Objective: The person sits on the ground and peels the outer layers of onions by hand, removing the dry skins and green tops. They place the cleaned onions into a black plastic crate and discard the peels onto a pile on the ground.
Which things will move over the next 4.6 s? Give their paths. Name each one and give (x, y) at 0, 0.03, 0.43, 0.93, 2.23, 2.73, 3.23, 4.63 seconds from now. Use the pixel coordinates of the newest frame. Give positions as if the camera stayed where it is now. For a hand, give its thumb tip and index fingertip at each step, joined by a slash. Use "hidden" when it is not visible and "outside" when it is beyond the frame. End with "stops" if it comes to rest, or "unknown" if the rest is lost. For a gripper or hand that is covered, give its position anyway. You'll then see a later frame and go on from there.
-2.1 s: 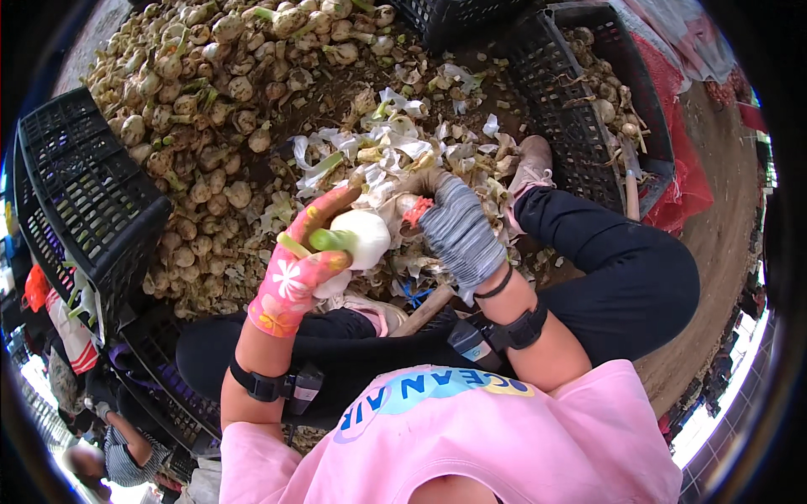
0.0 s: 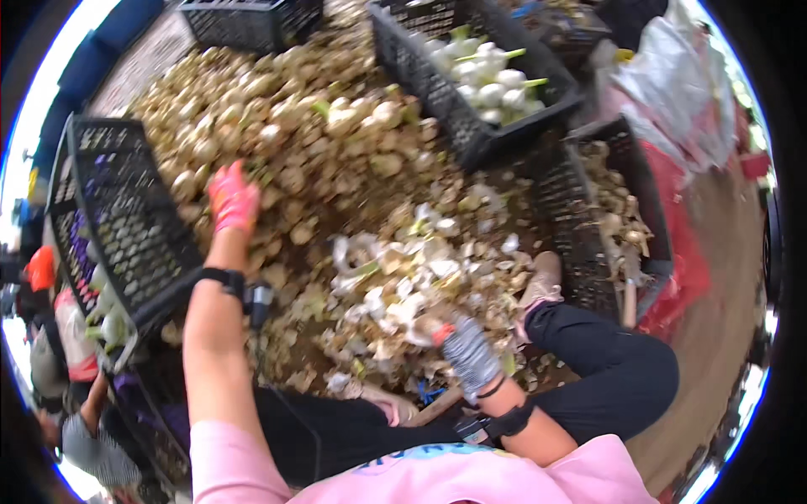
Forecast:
onion bulb with stem: hidden hidden (282, 199) (402, 334) (396, 315) (371, 302) (522, 73) hidden
left hand: (256, 184)/(244, 164) (249, 188)/(239, 167) (292, 212)/(276, 186) (419, 359)/(399, 305) (382, 337)/(383, 326) (341, 331)/(339, 304) (427, 129)/(426, 78) (343, 308)/(345, 292)
right hand: (433, 325)/(423, 319) (429, 325)/(420, 320) (420, 328)/(414, 322) (424, 332)/(422, 308) (479, 296)/(459, 285) (442, 323)/(448, 286) (422, 324)/(425, 303) (473, 110)/(476, 101)

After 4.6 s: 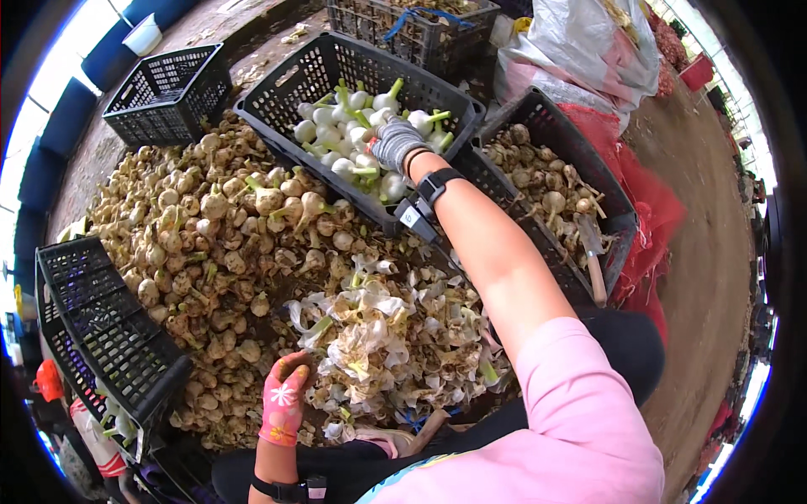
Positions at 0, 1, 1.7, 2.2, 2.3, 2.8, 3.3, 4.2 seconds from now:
black plastic crate of peeled bulbs: (357, 129) (368, 191) stops
onion bulb with stem: hidden hidden (293, 348) (336, 379) (338, 383) (334, 382) stops
left hand: (303, 370)/(303, 355) (240, 282)/(234, 268) (284, 342)/(290, 328) (349, 406)/(326, 356) (354, 406)/(327, 361) (347, 405)/(324, 359) (346, 402)/(322, 361) (344, 398)/(318, 356)
right hand: (371, 147)/(374, 136) (363, 245)/(356, 234) (362, 352)/(378, 342) (368, 374)/(350, 344) (368, 373)/(352, 348) (364, 375)/(363, 367) (364, 374)/(356, 351) (347, 385)/(346, 360)

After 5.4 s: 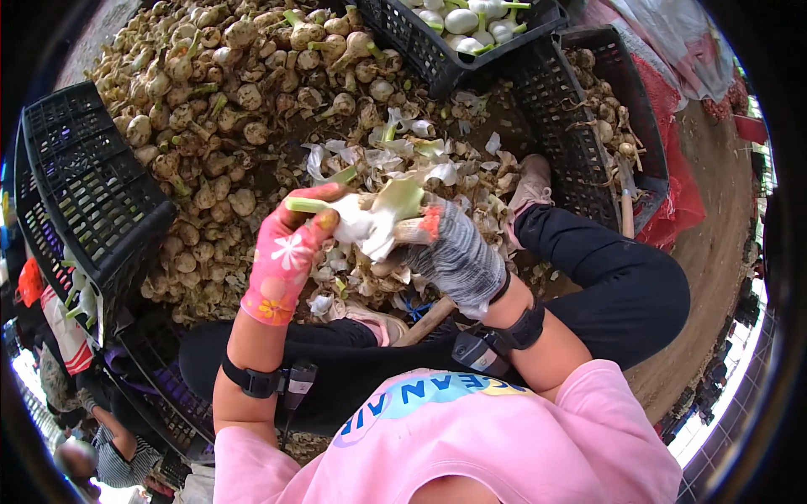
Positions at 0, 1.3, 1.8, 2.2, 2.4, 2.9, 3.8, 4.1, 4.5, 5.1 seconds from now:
onion bulb with stem: (351, 220) (20, 250) hidden hidden hidden hidden hidden hidden hidden hidden
onion bulb with stem: (255, 132) (255, 132) (253, 124) (313, 169) (352, 223) (346, 227) (353, 230) (335, 227) (345, 212) (342, 240)
left hand: (330, 214)/(335, 189) (70, 253)/(73, 203) (266, 145)/(254, 128) (318, 191)/(299, 155) (362, 246)/(341, 202) (351, 256)/(328, 204) (336, 212)/(334, 192) (329, 220)/(337, 197) (320, 217)/(325, 190) (308, 214)/(335, 203)
right hand: (396, 235)/(373, 215) (366, 272)/(357, 258) (364, 256)/(370, 245) (385, 217)/(377, 187) (389, 220)/(382, 179) (391, 224)/(382, 205) (388, 229)/(386, 195) (385, 236)/(368, 224) (439, 189)/(387, 177) (388, 248)/(374, 213)

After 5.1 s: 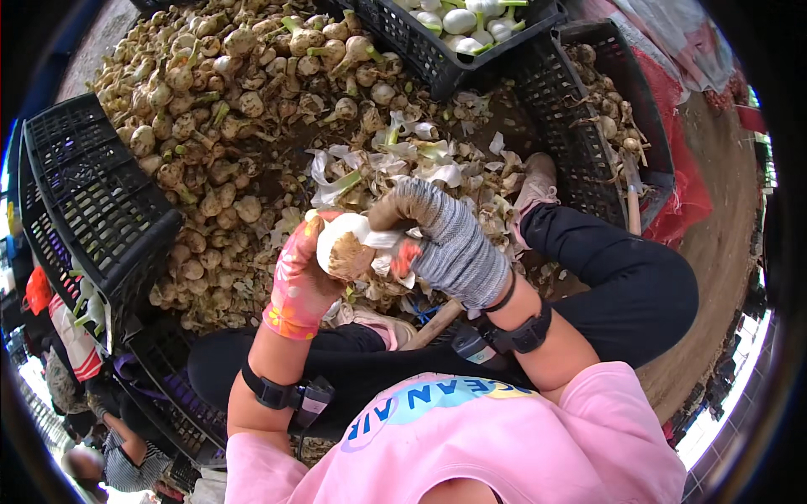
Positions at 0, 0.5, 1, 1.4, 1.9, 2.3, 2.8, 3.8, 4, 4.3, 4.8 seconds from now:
onion bulb with stem: (345, 246) (346, 214) (311, 152) (497, 5) hidden hidden hidden hidden hidden hidden hidden
onion bulb with stem: (345, 108) (345, 108) (345, 108) (336, 111) (345, 121) (355, 219) (361, 228) (344, 217) (350, 224) (312, 214) (340, 221)
left hand: (311, 221)/(338, 209) (310, 208)/(326, 202) (263, 162)/(284, 141) (338, 119)/(338, 105) (353, 135)/(333, 99) (379, 249)/(334, 190) (376, 258)/(345, 199) (326, 219)/(340, 178) (322, 205)/(341, 198) (279, 206)/(298, 179) (302, 230)/(305, 199)
right hand: (392, 253)/(377, 218) (377, 238)/(386, 182) (405, 194)/(412, 177) (412, 205)/(409, 178) (389, 212)/(384, 202) (388, 219)/(382, 194) (399, 224)/(395, 207) (427, 196)/(386, 194) (395, 231)/(386, 218) (542, 131)/(499, 117) (451, 156)/(438, 152)

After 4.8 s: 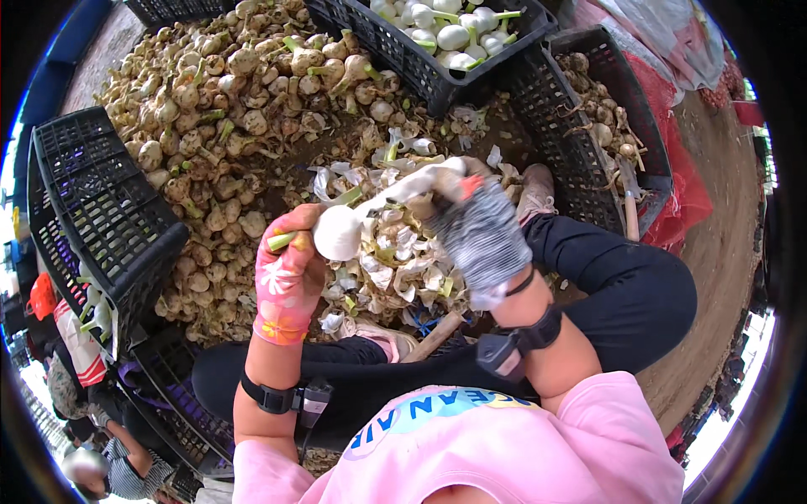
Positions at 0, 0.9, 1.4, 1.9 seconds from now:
onion bulb with stem: (338, 233) (292, 202) (313, 237) (345, 289)
unpeeled onion bulb with stem: hidden hidden (312, 127) (340, 230)
left hand: (302, 241)/(305, 212) (285, 171)/(285, 170) (315, 139)/(313, 117) (350, 257)/(325, 207)
right hand: (442, 170)/(429, 166) (381, 256)/(377, 227) (403, 231)/(402, 215) (383, 227)/(373, 206)

